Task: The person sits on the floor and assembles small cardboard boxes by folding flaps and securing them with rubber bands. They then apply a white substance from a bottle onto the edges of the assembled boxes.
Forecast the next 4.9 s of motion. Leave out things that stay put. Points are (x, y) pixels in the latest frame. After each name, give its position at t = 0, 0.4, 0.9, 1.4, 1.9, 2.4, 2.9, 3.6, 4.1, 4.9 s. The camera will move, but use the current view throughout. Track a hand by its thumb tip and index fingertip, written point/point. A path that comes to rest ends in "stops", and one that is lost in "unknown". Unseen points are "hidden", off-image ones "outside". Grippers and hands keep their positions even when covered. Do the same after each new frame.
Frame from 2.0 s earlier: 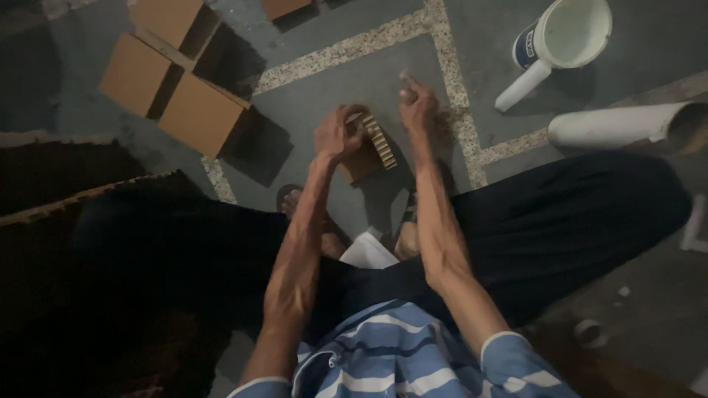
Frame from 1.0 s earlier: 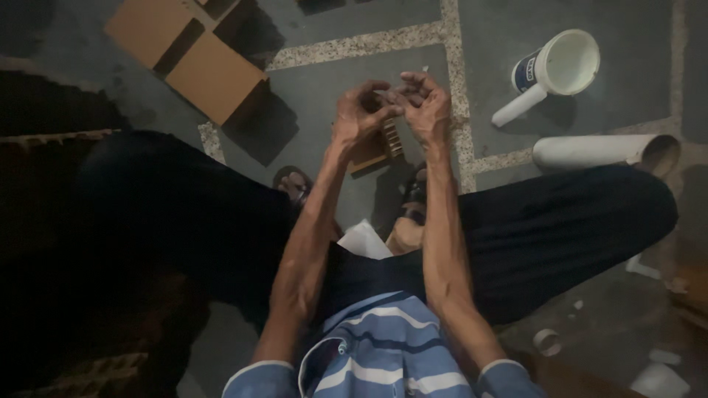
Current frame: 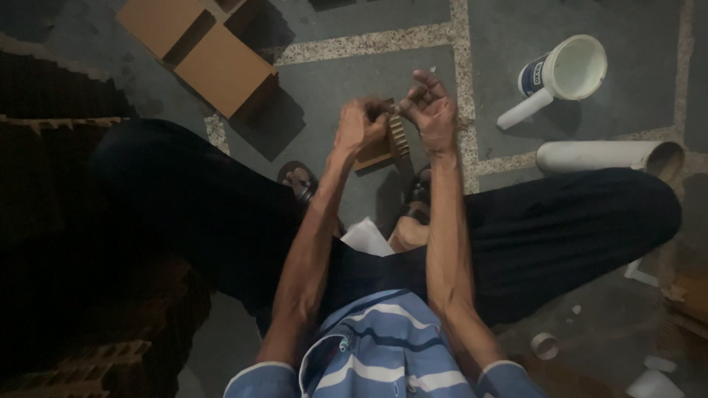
folded brown honeycomb cardboard box: (381, 142) (381, 142) (381, 142) (381, 142) (381, 142) (372, 138) (378, 124) (376, 124) (379, 77) (373, 118)
thin yellow rubber band: (395, 108) (389, 110) (388, 107) (388, 105) (369, 135) (372, 140) hidden hidden hidden (383, 127)
left hand: (384, 115)/(390, 107) (382, 113)/(384, 108) (375, 103)/(371, 101) (382, 110)/(379, 106) (331, 126)/(324, 103) (304, 129)/(290, 117) (392, 119)/(371, 72) (389, 127)/(380, 106) (379, 108)/(371, 101) (359, 101)/(355, 84)
right hand: (401, 105)/(414, 75) (420, 92)/(412, 87) (429, 117)/(460, 86) (395, 111)/(396, 99) (392, 129)/(399, 88) (390, 142)/(392, 106) (408, 145)/(405, 128) (394, 138)/(401, 136) (369, 130)/(381, 111) (384, 198)/(427, 73)

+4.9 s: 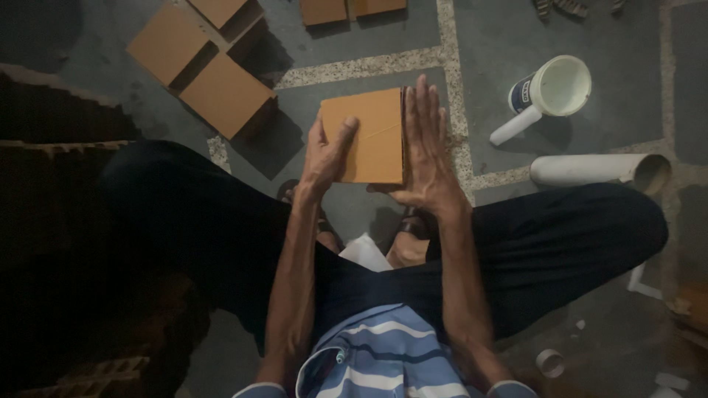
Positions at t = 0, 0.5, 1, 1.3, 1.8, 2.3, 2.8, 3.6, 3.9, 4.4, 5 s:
folded brown honeycomb cardboard box: (364, 136) (365, 140) (365, 139) (369, 139) (371, 142) (363, 132) (354, 121) (351, 117) (356, 127) (363, 135) (375, 139)
thin yellow rubber band: (376, 145) (383, 137) (384, 137) (389, 140) (391, 144) (384, 131) (376, 115) (367, 110) (382, 125) (394, 135) (405, 138)
left hand: (353, 121)/(350, 106) (358, 125)/(350, 109) (358, 125)/(352, 113) (362, 125)/(357, 112) (366, 131)/(358, 114) (355, 120)/(348, 106) (339, 115)/(340, 104) (329, 113)/(333, 103) (348, 117)/(340, 101) (364, 124)/(354, 109) (373, 129)/(360, 110)
right hand: (379, 213)/(415, 95) (371, 204)/(416, 99) (364, 205)/(415, 100) (368, 204)/(427, 99) (370, 208)/(424, 101) (368, 198)/(410, 109) (361, 186)/(401, 119) (361, 177)/(387, 137) (373, 189)/(445, 110) (416, 179)/(456, 95) (427, 171)/(468, 88)

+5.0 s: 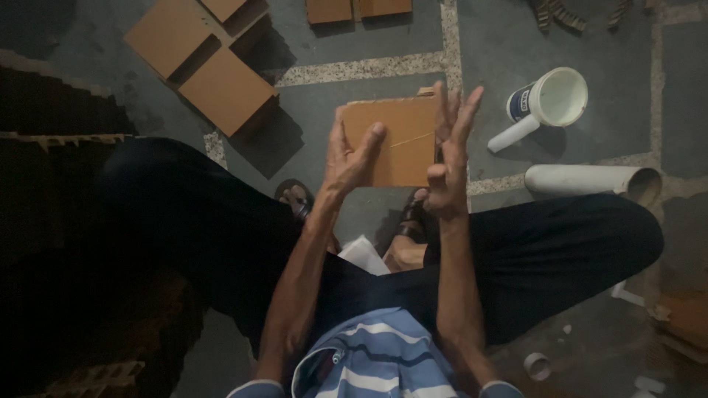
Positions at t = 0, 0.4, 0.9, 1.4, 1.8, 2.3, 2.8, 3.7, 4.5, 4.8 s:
folded brown honeycomb cardboard box: (389, 140) (388, 140) (386, 137) (374, 125) (367, 117) (361, 111) (387, 115) (400, 126) (404, 146) (398, 136)
thin yellow rubber band: (410, 139) (407, 139) (407, 139) (394, 122) (387, 111) (373, 105) (393, 99) (403, 113) (408, 133) (410, 141)
left hand: (378, 128)/(365, 109) (378, 126)/(365, 109) (377, 125)/(362, 107) (362, 116)/(353, 103) (351, 111)/(343, 94) (337, 107)/(332, 96) (334, 112)/(357, 104) (353, 113)/(383, 110) (380, 130)/(388, 120) (375, 123)/(379, 111)
right hand: (435, 174)/(477, 92) (430, 169)/(473, 93) (422, 170)/(469, 95) (405, 178)/(455, 103) (405, 182)/(444, 105) (407, 185)/(414, 118) (491, 198)/(527, 122) (371, 201)/(404, 121) (425, 171)/(479, 92) (423, 186)/(467, 103)

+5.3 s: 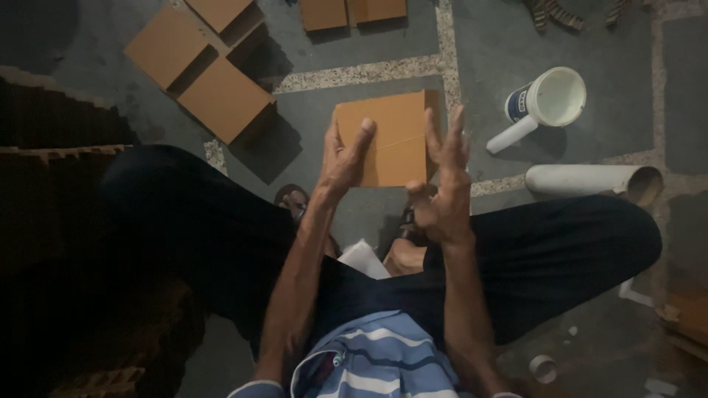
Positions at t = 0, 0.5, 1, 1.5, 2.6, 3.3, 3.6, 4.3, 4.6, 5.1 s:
three-panel brown cardboard box blank: (350, 13) (350, 13) (350, 13) (350, 13) (350, 13) outside (386, 81) (369, 152) (366, 148) (358, 143)
left hand: (371, 123)/(368, 111) (375, 123)/(371, 111) (377, 125)/(372, 113) (363, 117)/(359, 107) (311, 40)/(288, 47) (351, 12)/outside (343, 107)/(329, 80) (353, 179)/(333, 185) (349, 170)/(328, 174) (346, 171)/(335, 179)
right hand: (414, 178)/(455, 101) (417, 162)/(470, 89) (419, 159)/(473, 87) (428, 164)/(480, 103) (611, 139)/(605, 111) (447, 99)/(421, 98) (469, 98)/(431, 86) (398, 162)/(408, 153) (393, 159)/(411, 140) (380, 155)/(392, 139)

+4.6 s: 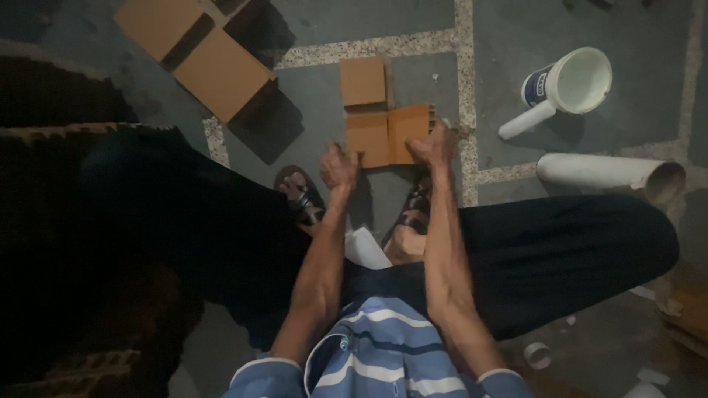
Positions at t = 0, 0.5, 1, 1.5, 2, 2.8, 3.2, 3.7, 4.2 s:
three-panel brown cardboard box blank: (379, 123) (372, 117) (372, 114) (377, 119) (373, 127) (376, 138) (373, 125) (375, 117) (376, 119)
left hand: (361, 146)/(339, 149) (357, 147)/(345, 154) (359, 131)/(340, 125) (374, 77)/(375, 65) (370, 105)/(387, 91) (384, 113)/(397, 96) (404, 104)/(400, 88) (389, 102)/(388, 73) (390, 103)/(387, 79)
right hand: (407, 136)/(428, 116) (394, 131)/(408, 114) (390, 139)/(414, 119) (384, 149)/(411, 126) (389, 139)/(410, 118) (396, 135)/(409, 116) (398, 111)/(402, 102) (447, 109)/(451, 102) (460, 124)/(463, 126)

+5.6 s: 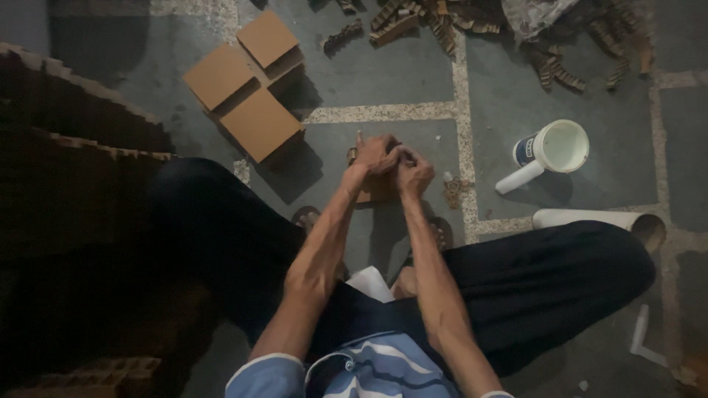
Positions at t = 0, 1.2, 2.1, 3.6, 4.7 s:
three-panel brown cardboard box blank: (376, 179) (378, 175) (369, 167) (373, 129) (390, 114)
thin yellow rubber band: (399, 157) (390, 147) (362, 174) hidden (398, 108)
left hand: (399, 147)/(395, 143) (385, 146)/(384, 146) (342, 149)/(345, 142) (394, 126)/(373, 90) (376, 103)/(366, 92)
right hand: (400, 146)/(405, 143) (401, 146)/(403, 141) (381, 185)/(394, 137) (409, 155)/(391, 148) (433, 121)/(437, 102)

